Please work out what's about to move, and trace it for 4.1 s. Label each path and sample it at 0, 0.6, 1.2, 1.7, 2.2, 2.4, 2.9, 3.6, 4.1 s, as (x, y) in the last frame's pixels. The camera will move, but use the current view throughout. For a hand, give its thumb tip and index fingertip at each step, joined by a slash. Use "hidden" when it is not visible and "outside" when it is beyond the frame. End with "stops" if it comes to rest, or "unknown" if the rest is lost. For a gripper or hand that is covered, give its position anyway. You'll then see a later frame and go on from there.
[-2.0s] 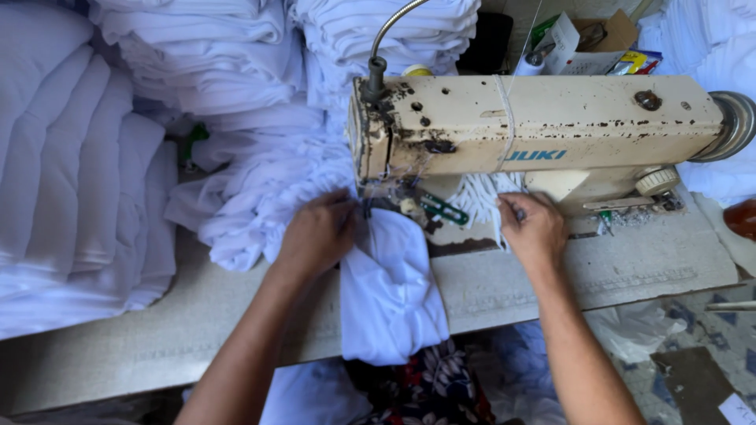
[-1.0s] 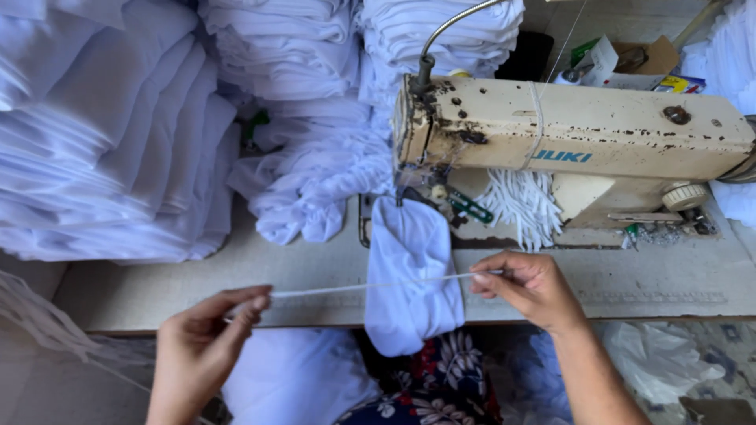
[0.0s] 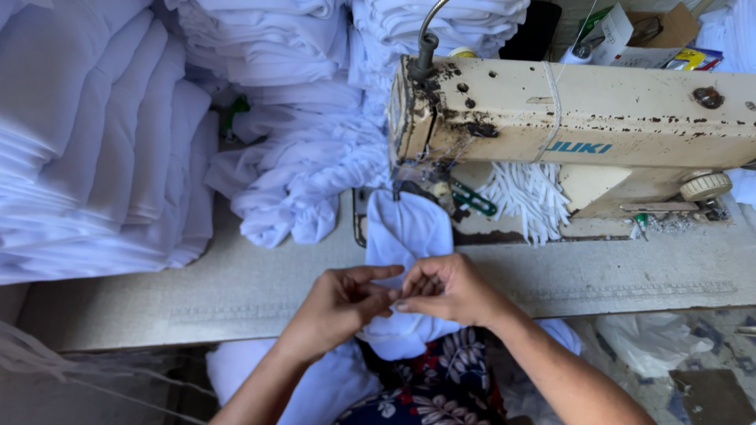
white fabric piece: (408, 246) (408, 246) (414, 274) (413, 270) (409, 274) (410, 276) (421, 282) (355, 281) (356, 282)
white elastic strip: (396, 297) (401, 216) (403, 206) (398, 223) (398, 215) (408, 225) hidden hidden hidden
green thread snips: (471, 198) (471, 198) (471, 198) (471, 198) (471, 198) (471, 198) (471, 198) (460, 201) (430, 195)
left hand: (395, 296)/(402, 270) (393, 221)/(398, 215) (392, 211)/(382, 198) (373, 217)/(391, 210) (381, 212)/(391, 204) (385, 218)/(391, 210) (430, 225)/(410, 190) (389, 216)/(392, 206) (399, 217)/(412, 210)
right hand: (398, 309)/(403, 297) (403, 221)/(402, 216) (404, 214)/(412, 201) (417, 211)/(400, 211) (413, 204)/(400, 202) (427, 209)/(430, 206) (634, 224)/(625, 217) (464, 185)/(460, 177) (426, 208)/(434, 198)

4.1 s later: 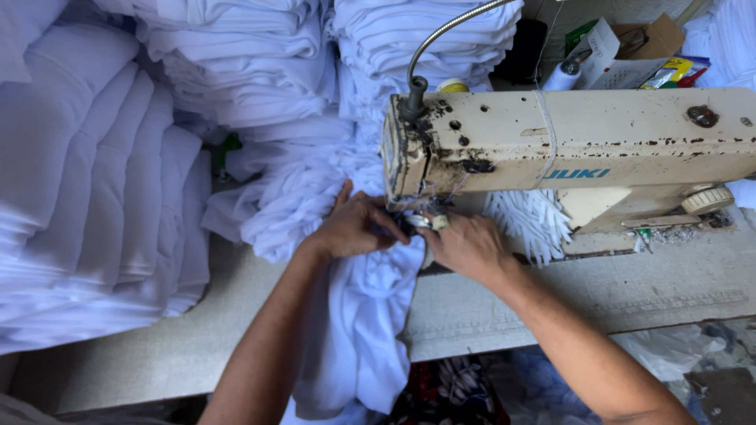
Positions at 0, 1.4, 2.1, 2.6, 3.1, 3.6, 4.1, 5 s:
white fabric piece: (358, 321) (283, 317) (276, 321) (282, 316) (311, 309) (296, 309) (273, 304) (289, 291)
green thread snips: (428, 221) (493, 240) stops
left hand: (398, 246)/(411, 238) (374, 257)/(373, 245) (365, 266)/(367, 258) (377, 268)/(376, 239) (414, 400)/(428, 354) (403, 329)/(371, 330) (377, 279)/(386, 267) (416, 280)/(414, 254)
right hand: (425, 233)/(432, 222) (399, 360)/(405, 363) (405, 356)/(410, 364) (414, 340)/(417, 364) (423, 335)/(419, 309) (413, 351)/(405, 345) (403, 316)/(395, 315) (380, 354)/(388, 351)

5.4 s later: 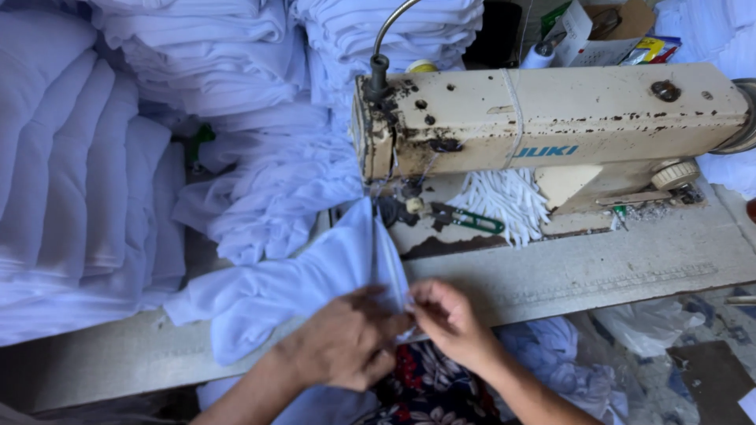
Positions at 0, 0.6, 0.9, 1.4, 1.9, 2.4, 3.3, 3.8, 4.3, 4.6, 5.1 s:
white fabric piece: (295, 283) (272, 282) (259, 279) (235, 274) (290, 273) (280, 281) (275, 241) (278, 281) (258, 263) (290, 277) (278, 278)
left hand: (400, 349)/(399, 326) (372, 283)/(388, 265) (362, 257)/(375, 243) (344, 261)/(346, 254) (404, 332)/(401, 311) (391, 289)/(365, 288) (345, 279)/(331, 271) (370, 287)/(391, 258) (349, 247)/(361, 220) (376, 328)/(366, 323) (366, 274)/(382, 253)
right hand: (408, 309)/(406, 289) (394, 327)/(386, 323) (389, 282)/(382, 283) (372, 284)/(372, 262) (406, 300)/(404, 310) (396, 336)/(388, 329) (390, 266)/(379, 244) (396, 336)/(388, 330) (382, 261)/(375, 257) (377, 316)/(376, 313) (391, 318)/(383, 311)

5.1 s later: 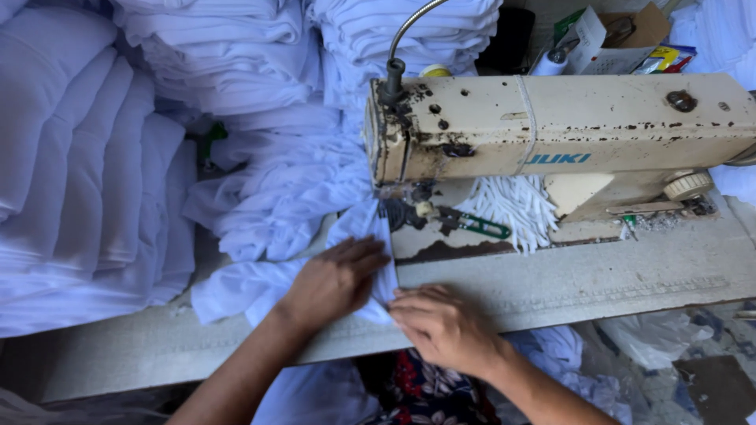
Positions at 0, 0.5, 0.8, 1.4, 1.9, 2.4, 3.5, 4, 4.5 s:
white fabric piece: (283, 277) (253, 248) (280, 258) stops
white fabric piece: hidden hidden hidden (295, 409) outside outside (371, 409) (384, 369) (415, 307)
left hand: (371, 276)/(387, 256) (337, 220)/(350, 205) (299, 333)/(314, 317) (347, 398)/(345, 391) outside outside outside/(344, 383) (416, 420)/(406, 355) (379, 241)/(380, 236)
right hand: (395, 320)/(387, 313) (356, 277)/(339, 237) outside/(368, 424) (355, 417)/(348, 377) (361, 411)/(354, 382) outside outside (419, 387)/(409, 339) (416, 230)/(425, 227)

